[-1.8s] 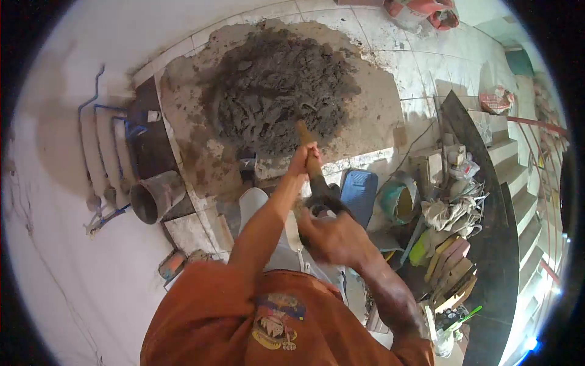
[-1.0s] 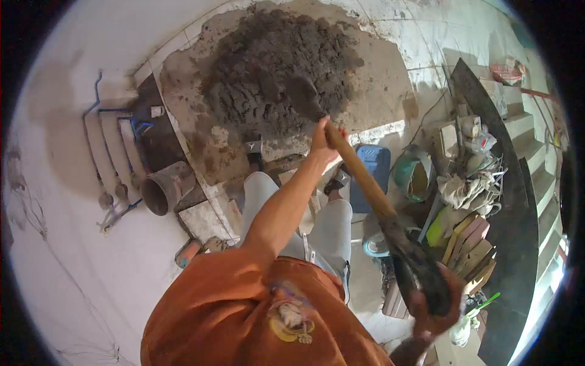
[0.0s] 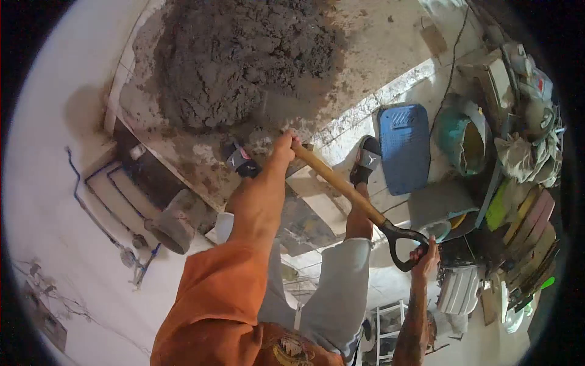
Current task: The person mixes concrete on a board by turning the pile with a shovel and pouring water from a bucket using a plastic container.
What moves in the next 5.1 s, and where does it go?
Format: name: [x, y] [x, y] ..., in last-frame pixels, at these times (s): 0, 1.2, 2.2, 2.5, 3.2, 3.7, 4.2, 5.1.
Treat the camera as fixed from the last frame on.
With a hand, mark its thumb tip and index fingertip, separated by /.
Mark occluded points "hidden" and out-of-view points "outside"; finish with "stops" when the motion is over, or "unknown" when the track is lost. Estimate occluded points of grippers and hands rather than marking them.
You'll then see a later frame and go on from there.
shovel with wooden shaft and black D-grip: [320, 167] [402, 213] [364, 159] outside [83, 226] [78, 337] hidden hidden
left hand: [294, 127]/[293, 131] [408, 188]/[407, 195] [358, 108]/[355, 115] outside [163, 104]/[180, 116] [110, 205]/[130, 211] [119, 297]/[171, 299] [260, 310]/[269, 311]
right hand: [436, 238]/[427, 246] [454, 317]/[446, 317] [446, 332]/[429, 334] unknown

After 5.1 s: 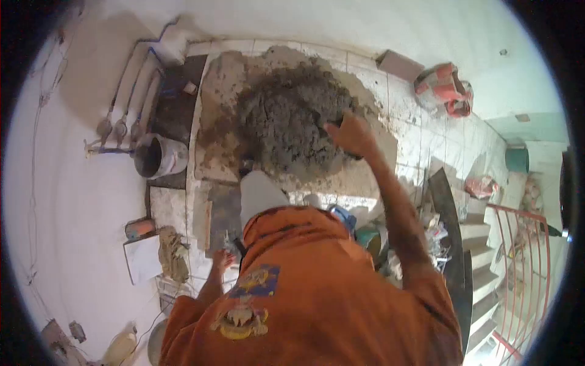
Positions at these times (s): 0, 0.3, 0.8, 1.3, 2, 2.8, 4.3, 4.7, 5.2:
shovel with wooden shaft and black D-grip: [336, 130] [344, 112] [337, 125] [351, 123] [344, 124] [324, 103] [298, 75] [367, 73] [352, 93]
small translucent plastic container: hidden hidden hidden hidden hidden hidden [159, 132] [288, 87] [317, 84]
left hand: [223, 246]/[228, 251] [237, 264]/[240, 268] [219, 241]/[224, 245] [224, 251]/[228, 254] [226, 249]/[229, 251] [156, 159]/[157, 160] [157, 142]/[156, 141] [291, 90]/[283, 89] [317, 84]/[317, 81]
right hand: [327, 126]/[342, 127] [361, 115]/[377, 111] [357, 121]/[369, 115] [361, 120]/[371, 116] [351, 117]/[358, 120] [372, 75]/[377, 80] [323, 65]/[332, 68] [423, 45]/[429, 63] [354, 105]/[367, 103]

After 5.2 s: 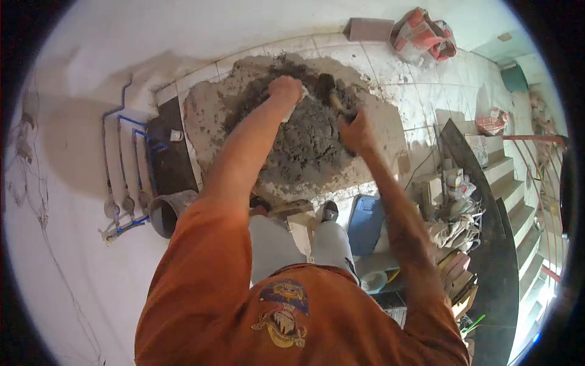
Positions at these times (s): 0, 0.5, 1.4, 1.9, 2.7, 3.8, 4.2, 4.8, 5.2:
shovel with wooden shaft and black D-grip: [336, 103] [321, 126] [302, 119] [277, 113] [285, 106] [255, 142] [396, 189] [367, 265] [354, 205]
small translucent plastic container: [294, 101] [287, 97] [221, 134] [195, 152] hidden hidden hidden hidden hidden
left hand: [294, 101]/[293, 97] [294, 95]/[290, 92] [275, 106]/[273, 102] [198, 156]/[199, 159] [116, 246]/[107, 254] [212, 198]/[206, 193] [357, 151]/[371, 163] [371, 253]/[369, 256] [345, 183]/[344, 184]
right hand: [343, 118]/[357, 108] [321, 165]/[331, 146] [324, 122]/[341, 109] [311, 76]/[319, 84] [324, 73]/[332, 76] [273, 172]/[277, 150] [465, 259]/[473, 240] [385, 309]/[385, 312] [389, 256]/[389, 258]

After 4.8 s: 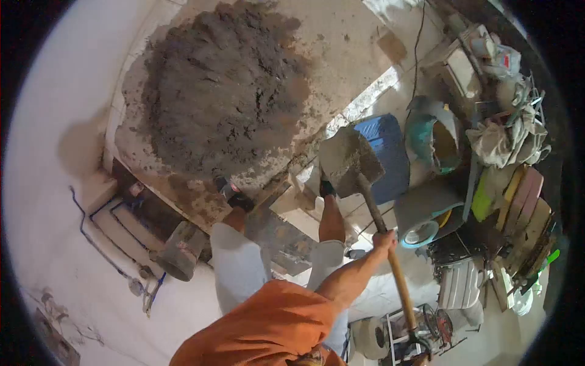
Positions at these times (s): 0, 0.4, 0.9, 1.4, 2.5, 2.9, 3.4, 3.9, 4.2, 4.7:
shovel with wooden shaft and black D-grip: [389, 252] [323, 178] [291, 208] [269, 213] [272, 210] [262, 181] [225, 244] [212, 207] [223, 173] [280, 214]
left hand: [394, 227]/[391, 232] [302, 137]/[300, 141] [271, 171]/[262, 175] [229, 169]/[234, 172] [251, 180]/[252, 184] [235, 148]/[223, 153] [228, 181]/[212, 164] [230, 153]/[205, 133] [245, 140]/[218, 129] [282, 161]/[237, 142]
right hand: [423, 319]/[424, 319] [412, 258]/[413, 257] [375, 277]/[376, 278] [402, 275]/[397, 276] [365, 263]/[365, 267] [368, 260]/[360, 266] outside [338, 352]/[322, 355] [365, 309]/[350, 315] [451, 348]/[431, 354]

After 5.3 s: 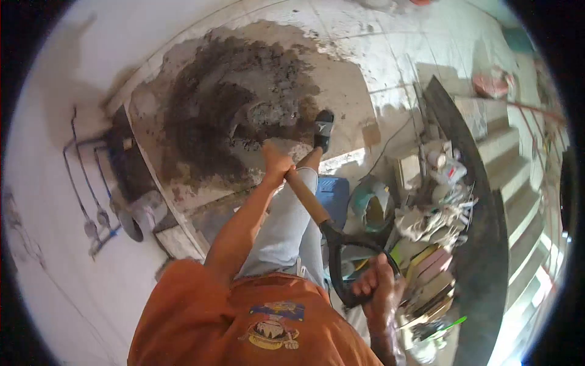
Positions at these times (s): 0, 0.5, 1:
shovel with wooden shaft and black D-grip: [291, 176] [298, 86] [315, 35]
left hand: [283, 154]/[274, 144] [288, 101]/[274, 99] [302, 52]/[299, 56]
right hand: [387, 254]/[376, 263] [406, 54]/[411, 69] outside

